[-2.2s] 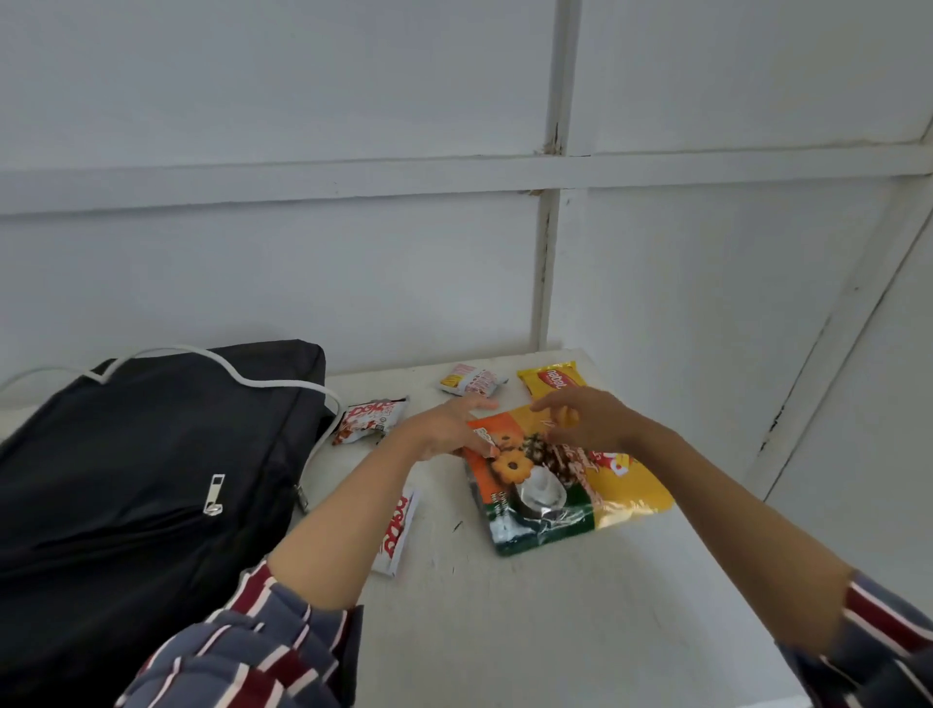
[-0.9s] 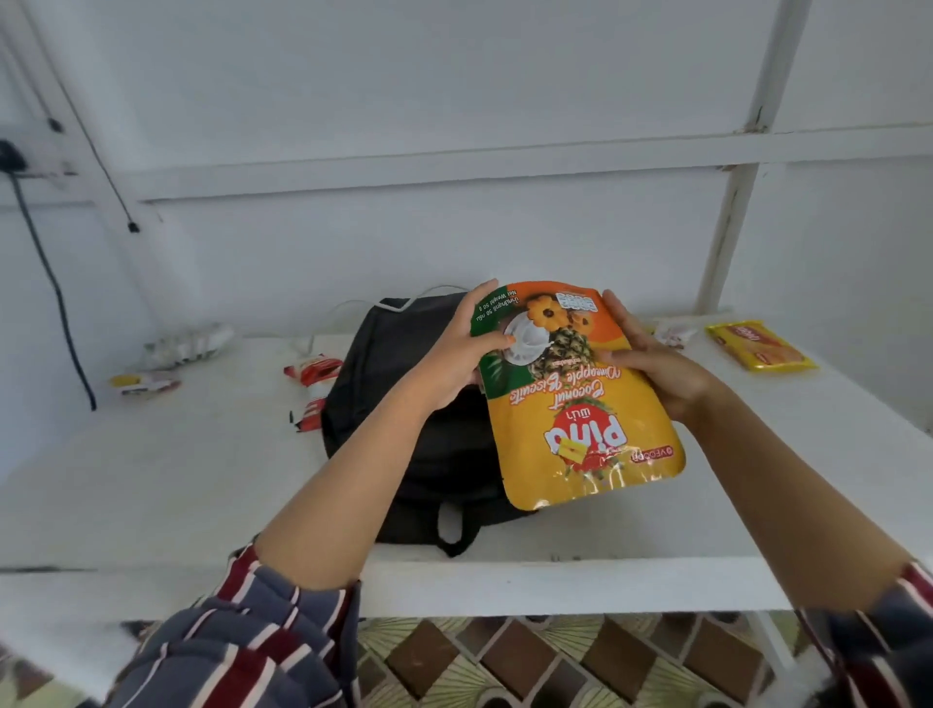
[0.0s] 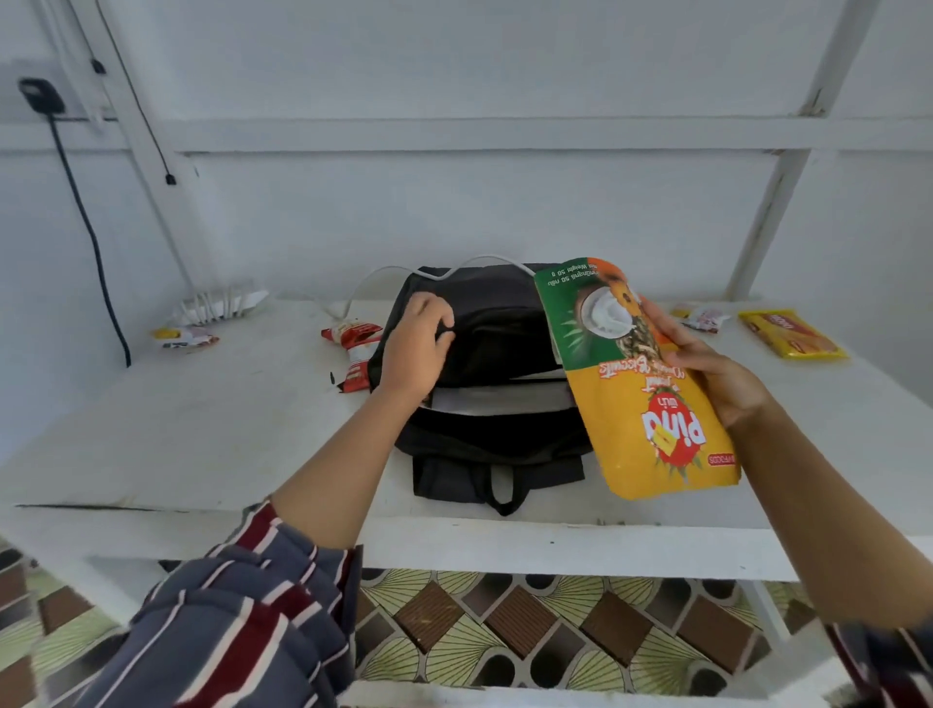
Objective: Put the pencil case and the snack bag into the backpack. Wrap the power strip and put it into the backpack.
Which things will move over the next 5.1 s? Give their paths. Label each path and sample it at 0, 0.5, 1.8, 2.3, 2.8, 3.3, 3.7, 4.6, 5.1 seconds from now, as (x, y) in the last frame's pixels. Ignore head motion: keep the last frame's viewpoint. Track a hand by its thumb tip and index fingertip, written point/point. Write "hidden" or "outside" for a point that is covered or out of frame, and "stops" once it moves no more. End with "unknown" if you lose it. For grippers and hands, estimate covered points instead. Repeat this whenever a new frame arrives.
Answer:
yellow pineapple biscuit snack bag: (636, 380) (636, 411) (466, 373) (471, 370) (454, 359) (451, 343) (445, 329) (410, 360) hidden
black backpack: (488, 380) (487, 379) (521, 396) (528, 398) (531, 403) (535, 403) (539, 403) (528, 392) (538, 356)
left hand: (444, 336)/(447, 328) (475, 403)/(475, 408) (473, 278)/(475, 289) (459, 317)/(472, 281) (449, 320)/(471, 279) (449, 314)/(470, 272) (448, 310)/(469, 271) (462, 350)/(466, 351) (356, 298)/(367, 290)
right hand: (650, 362)/(632, 306) (675, 389)/(627, 332) (472, 334)/(473, 304) (482, 334)/(499, 320) (438, 415)/(429, 356) (440, 399)/(433, 350) (434, 372)/(430, 332) (454, 389)/(443, 362) (357, 332)/(335, 327)

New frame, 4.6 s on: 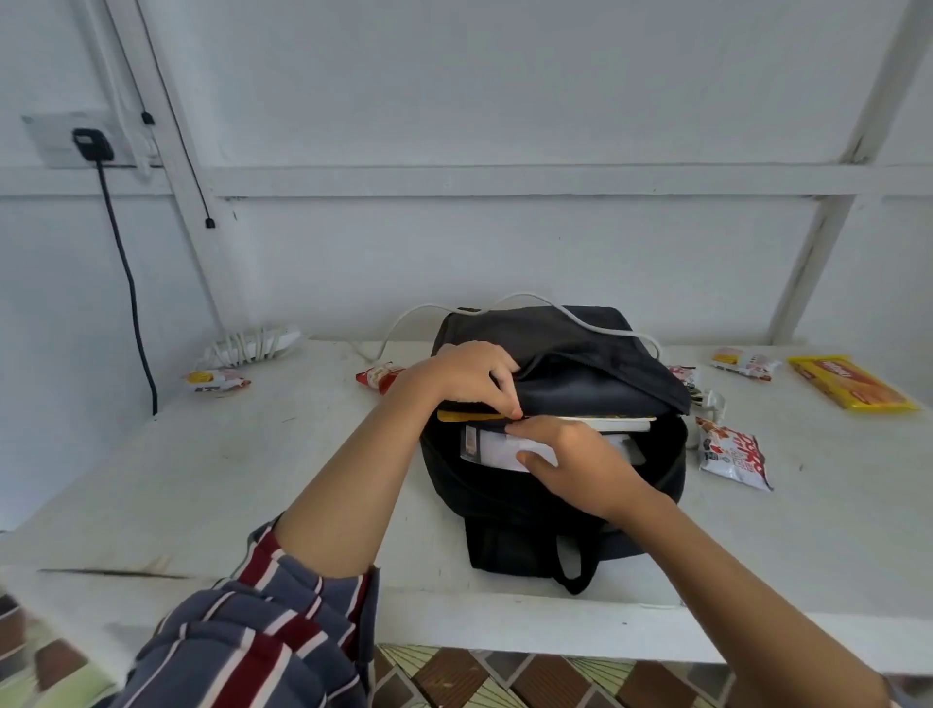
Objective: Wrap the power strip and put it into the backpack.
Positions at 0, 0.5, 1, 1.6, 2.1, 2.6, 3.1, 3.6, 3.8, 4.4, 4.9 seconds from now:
black backpack: (558, 435) (562, 397) stops
white power strip with cord: (251, 347) (251, 347) (251, 347) (247, 339) (268, 344) (276, 321) (267, 292) (294, 291) (312, 294) (293, 283) (257, 260)
left hand: (521, 405)/(524, 406) (416, 352)/(427, 343) (220, 387)/(225, 363) (218, 357)/(218, 337) (248, 362)/(242, 338) (260, 343)/(257, 308) (259, 318)/(259, 266) (300, 319)/(285, 270) (319, 320)/(303, 264) (290, 302)/(284, 265) (269, 279)/(252, 243)
right hand: (516, 448)/(501, 417) (421, 390)/(397, 384) (283, 380)/(276, 363) (276, 343)/(272, 321) (282, 341)/(281, 321) (280, 319)/(276, 294) (260, 285)/(264, 261) (288, 286)/(290, 260) (309, 295)/(302, 266) (340, 253)/(329, 264) (300, 302)/(307, 315)

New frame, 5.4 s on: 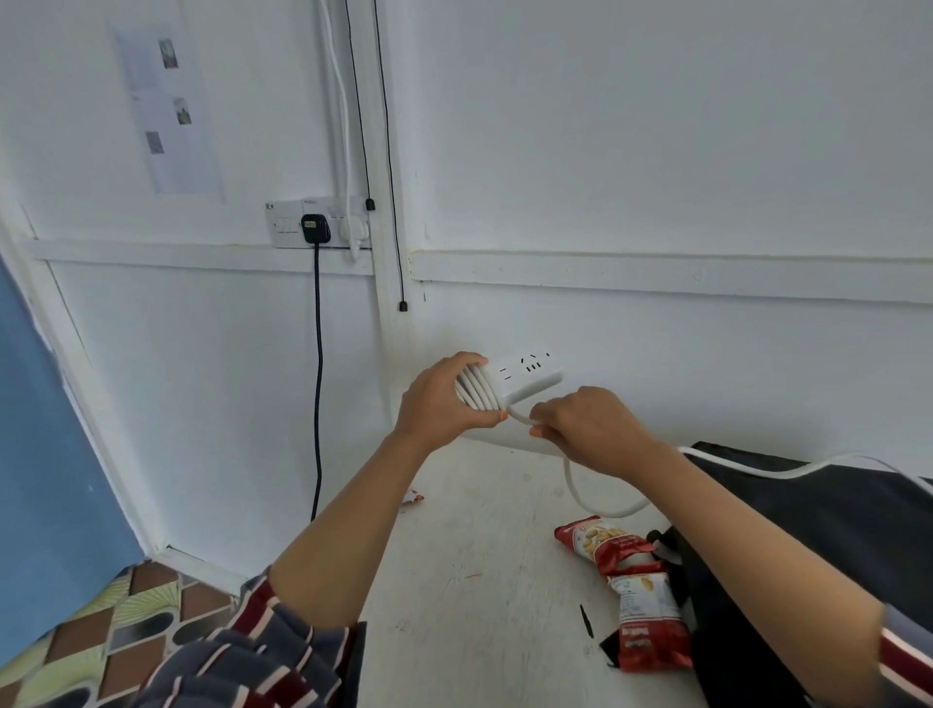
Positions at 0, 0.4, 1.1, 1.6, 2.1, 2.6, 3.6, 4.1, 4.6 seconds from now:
white power strip with cord: (491, 384) (521, 386) (529, 405) (531, 409) (518, 380) (524, 399) (565, 367) (561, 407) (662, 433)
left hand: (505, 416)/(485, 363) (533, 428)/(517, 368) (539, 444)/(531, 354) (540, 443)/(552, 361) (540, 417)/(523, 356) (545, 432)/(527, 368) (590, 412)/(577, 350) (575, 442)/(574, 381) (666, 479)/(681, 382)
right hand: (526, 420)/(542, 421) (537, 388)/(555, 370) (565, 382)/(572, 390) (545, 367)/(545, 386) (558, 449)/(555, 492) (591, 455)/(613, 475) (617, 444)/(610, 454) (640, 466)/(637, 461) (678, 397)/(671, 398)

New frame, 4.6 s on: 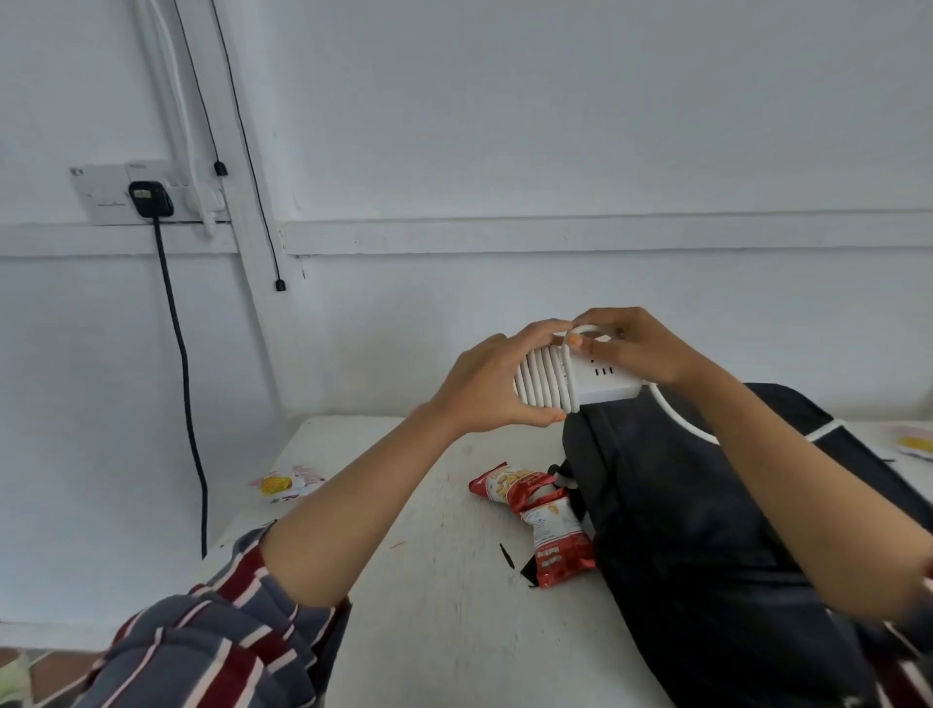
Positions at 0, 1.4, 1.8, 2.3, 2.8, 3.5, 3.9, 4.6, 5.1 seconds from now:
white power strip with cord: (554, 375) (704, 370) (762, 376) (816, 377) (810, 373) (819, 335) (771, 318) (748, 333) (779, 363)
left hand: (561, 414)/(565, 327) (721, 399)/(698, 330) (780, 415)/(763, 337) (873, 415)/(830, 324) (903, 411)/(869, 334) (906, 371)/(859, 298) (834, 336)/(794, 277) (775, 349)/(746, 289) (803, 387)/(787, 324)
right hand: (564, 340)/(558, 343) (794, 393)/(797, 414) (815, 345)/(797, 339) (831, 330)/(813, 346) (834, 351)/(825, 361) (902, 280)/(887, 309) (812, 367)/(798, 377) (820, 393)/(806, 382) (847, 361)/(826, 357)

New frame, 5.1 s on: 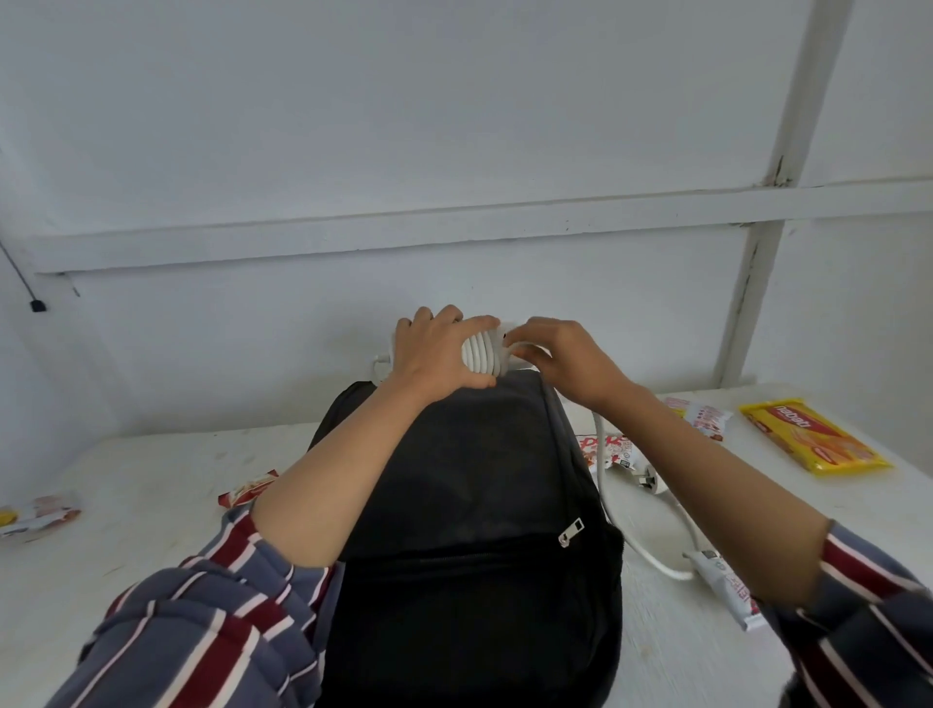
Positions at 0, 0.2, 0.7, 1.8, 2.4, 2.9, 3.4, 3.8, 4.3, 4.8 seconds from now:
white power strip with cord: (471, 352) (478, 350) (479, 329) (473, 326) (454, 333) (451, 328) (461, 341) (463, 331) (457, 351) (458, 337)
left hand: (497, 373)/(489, 313) (498, 372)/(492, 315) (516, 340)/(484, 300) (502, 351)/(488, 289) (481, 330)/(473, 285) (484, 328)/(465, 278) (487, 348)/(478, 296) (498, 348)/(477, 288) (491, 374)/(487, 282) (485, 350)/(481, 291)
right hand: (517, 347)/(505, 344) (519, 331)/(528, 324) (499, 311)/(497, 306) (514, 307)/(489, 288) (497, 350)/(487, 330) (523, 358)/(514, 351) (494, 322)/(486, 304) (490, 298)/(473, 283) (483, 319)/(489, 320) (507, 302)/(480, 301)

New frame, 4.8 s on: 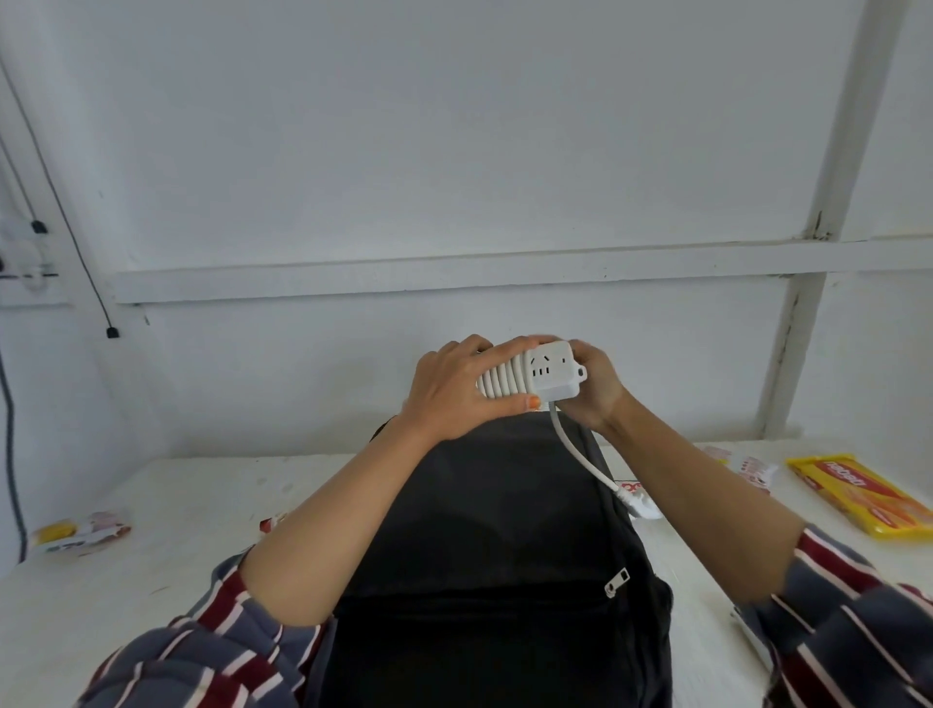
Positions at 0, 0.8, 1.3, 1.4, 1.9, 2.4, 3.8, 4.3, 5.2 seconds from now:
white power strip with cord: (504, 378) (491, 391) (490, 400) (486, 401) (459, 405) (454, 428) (486, 437) (490, 440) (516, 503)
left hand: (533, 392)/(527, 335) (525, 412)/(517, 347) (526, 423)/(513, 350) (523, 426)/(507, 349) (495, 428)/(472, 355) (486, 433)/(473, 376) (521, 473)/(524, 380) (524, 474)/(531, 388) (535, 554)/(540, 445)
right hand: (551, 345)/(526, 344) (535, 400)/(545, 389) (526, 364)/(503, 347) (520, 363)/(513, 356) (480, 443)/(487, 374) (467, 467)/(469, 392) (566, 502)/(512, 467) (523, 503)/(518, 448) (544, 559)/(518, 468)

